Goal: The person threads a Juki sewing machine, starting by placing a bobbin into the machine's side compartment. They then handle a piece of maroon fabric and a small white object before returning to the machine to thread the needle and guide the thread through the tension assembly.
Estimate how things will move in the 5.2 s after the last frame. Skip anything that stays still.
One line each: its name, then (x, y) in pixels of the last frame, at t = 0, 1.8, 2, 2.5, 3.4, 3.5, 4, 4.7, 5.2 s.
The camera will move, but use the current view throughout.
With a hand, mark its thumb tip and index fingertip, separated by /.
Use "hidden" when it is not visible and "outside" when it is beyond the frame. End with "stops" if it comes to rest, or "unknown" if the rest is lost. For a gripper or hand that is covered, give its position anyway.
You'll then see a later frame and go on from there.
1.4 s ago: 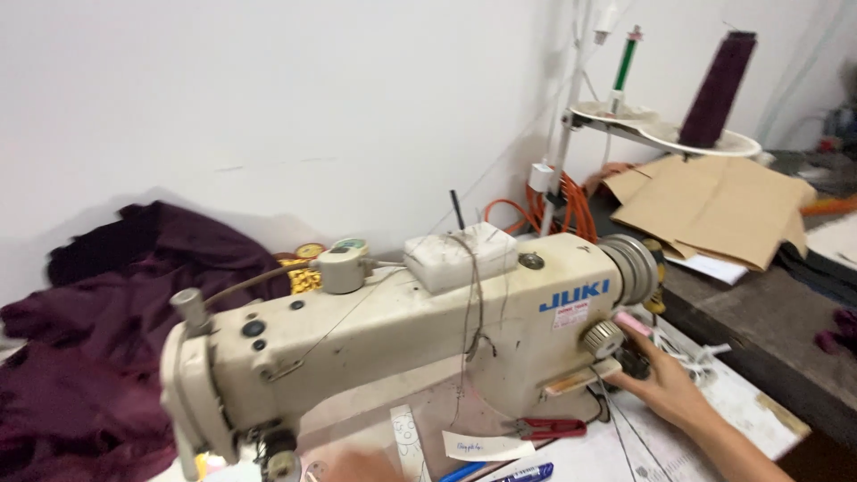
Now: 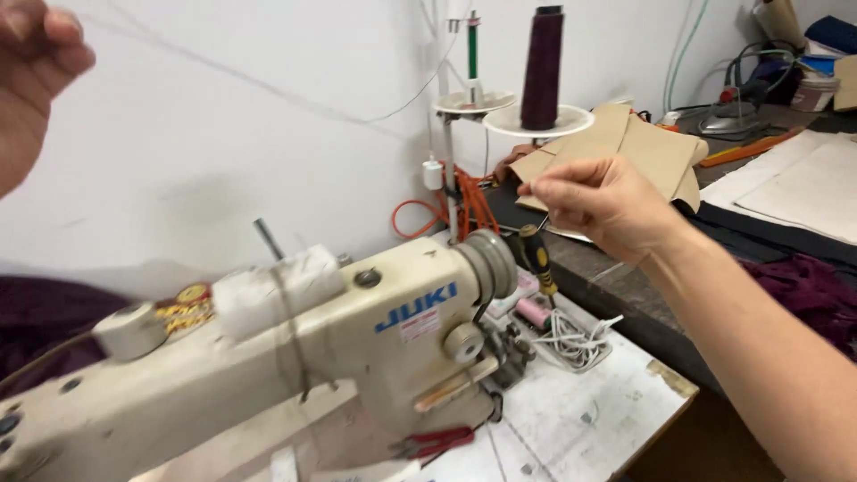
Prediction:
thin dark sewing thread: (254, 83) (432, 226) (433, 223) (437, 216) (439, 218) (439, 219) (431, 234) (430, 237) (428, 242)
left hand: (6, 4)/(25, 15) (313, 135)/(325, 151) (493, 210)/(477, 222) (437, 218)/(432, 218) (444, 235)/(440, 218) (439, 231)/(436, 227) (425, 237)/(421, 242) stops
right hand: (536, 193)/(528, 193) (435, 231)/(433, 235) (433, 231)/(431, 234) (436, 220)/(432, 222) (438, 225)/(434, 226) (440, 224)/(435, 223) (438, 236)/(432, 239) (429, 241)/(426, 240) (428, 243)/(427, 243)

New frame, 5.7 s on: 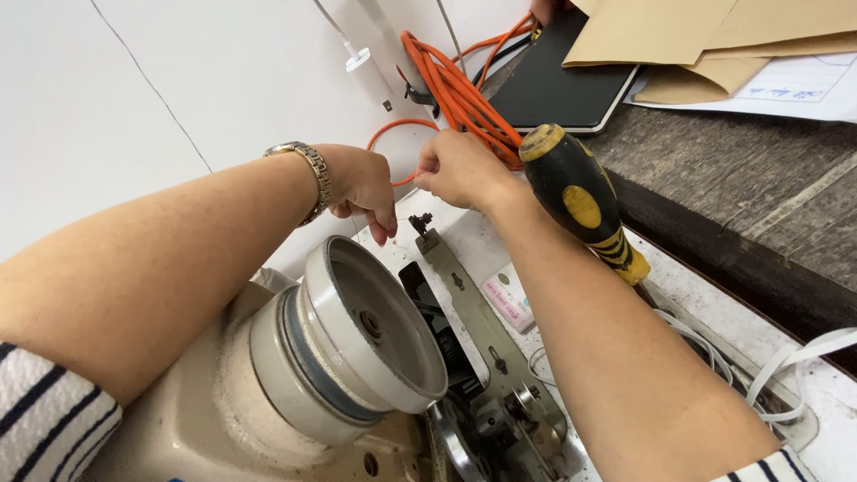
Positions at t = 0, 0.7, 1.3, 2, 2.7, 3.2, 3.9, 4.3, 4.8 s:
thin dark sewing thread: (404, 195) (404, 201) (406, 208) (405, 211) (407, 214) (408, 220) (412, 209) (418, 206) (424, 216)
left hand: (383, 227)/(390, 232) (387, 233)/(393, 238) (384, 232)/(387, 237) (386, 232)/(389, 237) (392, 233)/(392, 237) (400, 230)/(400, 236) (395, 219)/(403, 212) (395, 224)/(410, 217) (396, 226)/(412, 220)
right hand: (426, 181)/(419, 189) (426, 188)/(417, 200) (427, 197)/(419, 213) (429, 200)/(420, 216) (424, 201)/(416, 217) (420, 200)/(413, 216) (420, 206)/(417, 206) (427, 203)/(421, 212) (445, 225)/(433, 232)

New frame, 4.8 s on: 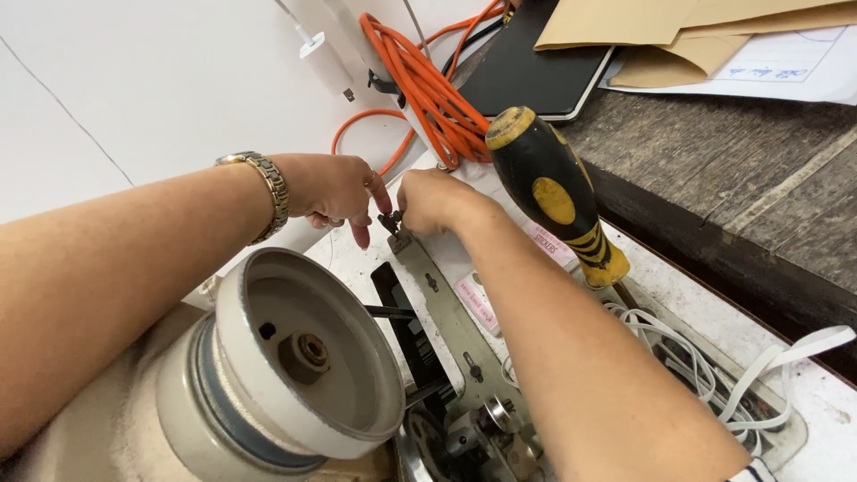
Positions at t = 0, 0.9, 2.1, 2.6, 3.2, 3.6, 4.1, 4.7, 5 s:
thin dark sewing thread: (396, 212) (395, 203) (399, 218) (397, 222) (394, 224) (370, 197) (343, 198) (176, 236) (72, 222)
left hand: (365, 224)/(383, 216) (362, 224)/(385, 215) (361, 220)/(381, 214) (362, 218)/(380, 213) (365, 221)/(381, 214) (358, 223)/(371, 220) (309, 194)/(309, 202) outside outside
right hand: (419, 221)/(407, 228) (410, 184)/(401, 203) (419, 212)/(408, 214) (418, 228)/(407, 226) (410, 234)/(401, 227) (375, 204)/(374, 199) (360, 181)/(369, 185) (319, 173)/(333, 175) (416, 203)/(427, 188)

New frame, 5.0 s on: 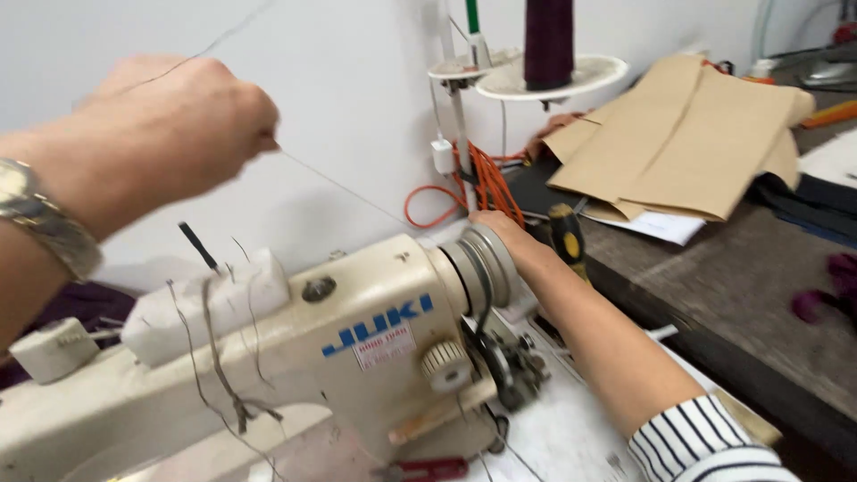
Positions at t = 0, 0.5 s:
thin dark sewing thread: (341, 186) (372, 191)
left hand: (256, 147)/(237, 162) (335, 156)/(314, 161)
right hand: (472, 239)/(474, 235) (519, 295)/(510, 290)

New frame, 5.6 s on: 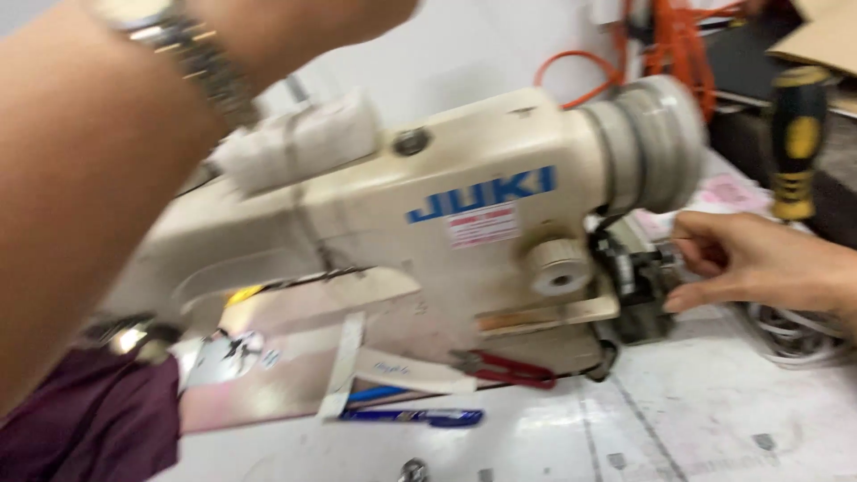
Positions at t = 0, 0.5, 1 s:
right hand: (664, 304)/(710, 265) (682, 215)/(715, 241) (701, 209)/(717, 242)

